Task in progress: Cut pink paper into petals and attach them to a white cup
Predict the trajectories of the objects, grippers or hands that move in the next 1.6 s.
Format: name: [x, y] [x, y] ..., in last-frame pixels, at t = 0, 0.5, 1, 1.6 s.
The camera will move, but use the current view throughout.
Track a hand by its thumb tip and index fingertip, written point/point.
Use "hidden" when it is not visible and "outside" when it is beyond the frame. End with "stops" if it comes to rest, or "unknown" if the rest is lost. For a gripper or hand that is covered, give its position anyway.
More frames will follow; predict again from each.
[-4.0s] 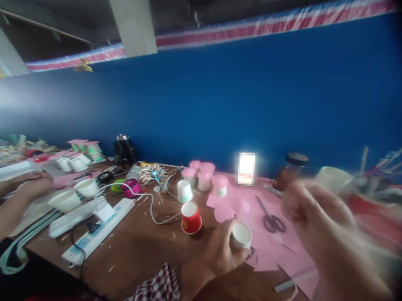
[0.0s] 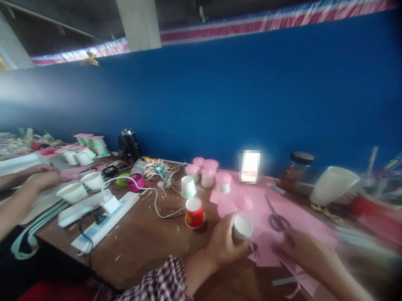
left hand: [252, 246]/[242, 214] [251, 242]/[241, 213] stops
right hand: [275, 241]/[289, 246] [274, 233]/[280, 236] [270, 227]/[269, 223] [262, 229]/[263, 229]

